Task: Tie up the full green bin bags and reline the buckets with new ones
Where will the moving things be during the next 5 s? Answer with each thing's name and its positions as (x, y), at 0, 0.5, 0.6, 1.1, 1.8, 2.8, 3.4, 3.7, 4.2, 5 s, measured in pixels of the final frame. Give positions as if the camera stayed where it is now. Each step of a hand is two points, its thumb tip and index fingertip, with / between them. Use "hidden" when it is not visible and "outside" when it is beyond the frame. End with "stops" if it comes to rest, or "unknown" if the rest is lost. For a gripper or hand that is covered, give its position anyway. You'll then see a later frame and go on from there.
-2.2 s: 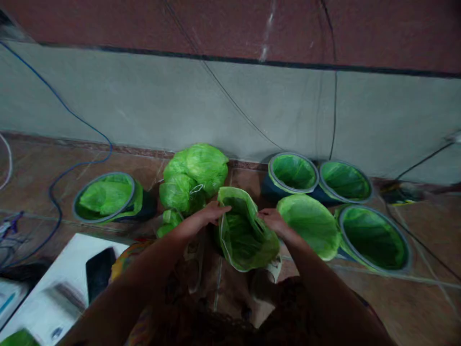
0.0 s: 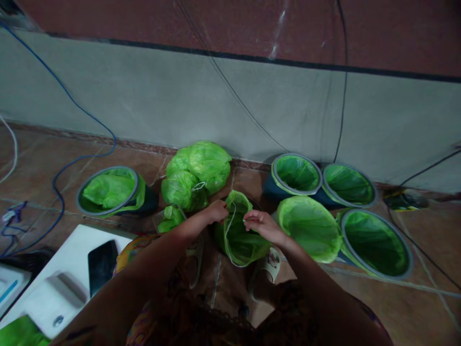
green drawstring bin bag with contents: (241, 234) (239, 236) (238, 236) (240, 233) (239, 234) (240, 230) (237, 224) (237, 224) (239, 222) (238, 227)
left hand: (229, 217)/(231, 217) (234, 216)/(236, 217) (233, 213)/(234, 215) (235, 226)/(224, 234) (234, 238)/(231, 237) (236, 231)/(238, 232) (225, 217)/(223, 223) (230, 218)/(227, 222) (226, 208)/(227, 205) (238, 211)/(239, 214)
right hand: (245, 222)/(245, 219) (233, 233)/(231, 227) (234, 232)/(233, 226) (244, 239)/(233, 231) (234, 229)/(233, 231) (240, 229)/(235, 231) (246, 213)/(240, 217) (242, 216)/(241, 222) (250, 207)/(245, 207) (243, 212)/(238, 207)

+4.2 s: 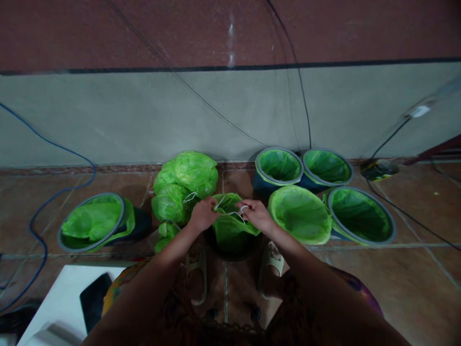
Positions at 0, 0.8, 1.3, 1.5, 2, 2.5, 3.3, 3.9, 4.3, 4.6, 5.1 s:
left hand: (217, 214)/(218, 211) (229, 215)/(231, 217) (229, 214)/(231, 206) (225, 210)/(228, 202) (232, 218)/(234, 209) (231, 222)/(236, 212) (229, 183)/(230, 179) (250, 209)/(250, 215) (249, 214)/(255, 218) (253, 213)/(254, 221) (243, 204)/(244, 210)
right hand: (240, 208)/(235, 209) (234, 214)/(229, 211) (238, 215)/(236, 221) (241, 215)/(238, 220) (236, 217)/(238, 224) (238, 222)/(239, 226) (247, 188)/(240, 191) (259, 179)/(257, 189) (257, 181)/(253, 177) (252, 189)/(252, 181) (250, 216)/(247, 223)

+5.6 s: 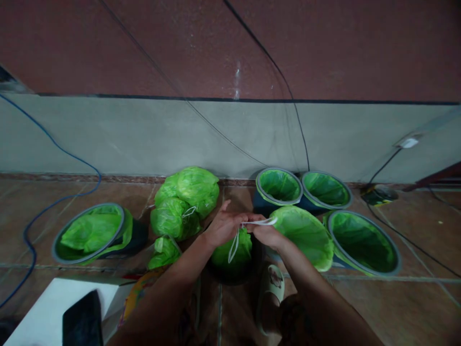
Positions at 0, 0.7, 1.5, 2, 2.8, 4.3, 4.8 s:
left hand: (241, 224)/(248, 227) (232, 220)/(234, 224) (244, 225)/(242, 226) (244, 221)/(245, 223) (233, 226)/(247, 220) (230, 248)/(231, 224) (234, 226)/(237, 231)

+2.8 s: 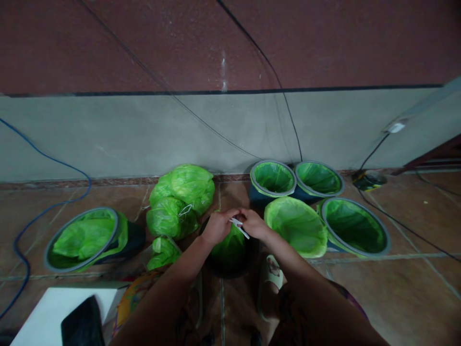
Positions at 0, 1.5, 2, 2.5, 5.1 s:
green drawstring bin bag with contents: (228, 247) (229, 243) (225, 248) (229, 247) (173, 196)
empty green bin bag: (163, 253) (163, 253) (163, 253) (163, 253) (148, 253)
left hand: (229, 221)/(241, 214) (227, 243)/(227, 220) (230, 221)/(233, 226) (240, 229)/(240, 213) (169, 266)/(158, 262)
right hand: (237, 218)/(231, 217) (243, 221)/(242, 223) (234, 238)/(228, 220) unknown

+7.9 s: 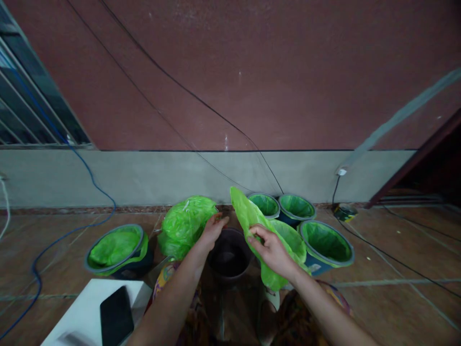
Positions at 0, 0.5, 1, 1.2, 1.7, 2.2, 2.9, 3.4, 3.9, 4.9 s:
empty green bin bag: (263, 237) (250, 256) (244, 222) (244, 221) (236, 222) (222, 222) (231, 236) (231, 249) (271, 243) hidden
right hand: (250, 239)/(248, 241) (219, 288)/(215, 292) (281, 254)/(283, 249) (304, 239)/(306, 234) (294, 237)/(295, 224) (293, 239)/(288, 236) (258, 227)/(254, 230) (258, 228)/(255, 228) (328, 211)/(326, 209) unknown

